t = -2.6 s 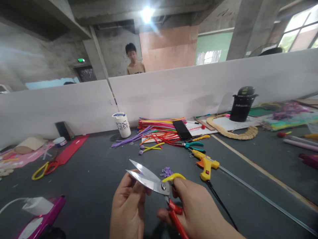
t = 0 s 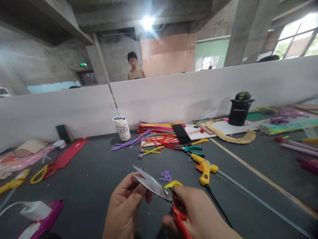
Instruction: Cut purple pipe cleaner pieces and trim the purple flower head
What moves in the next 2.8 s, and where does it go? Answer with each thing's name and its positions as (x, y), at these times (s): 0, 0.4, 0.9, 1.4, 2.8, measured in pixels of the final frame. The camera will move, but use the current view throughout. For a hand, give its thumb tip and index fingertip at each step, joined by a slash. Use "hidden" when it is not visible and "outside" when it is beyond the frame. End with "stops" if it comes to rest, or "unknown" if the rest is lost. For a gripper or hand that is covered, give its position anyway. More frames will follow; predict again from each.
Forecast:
left hand: (148, 184)/(146, 180) (148, 184)/(147, 182) (148, 183)/(147, 188) (146, 182)/(145, 183) (147, 181)/(145, 179)

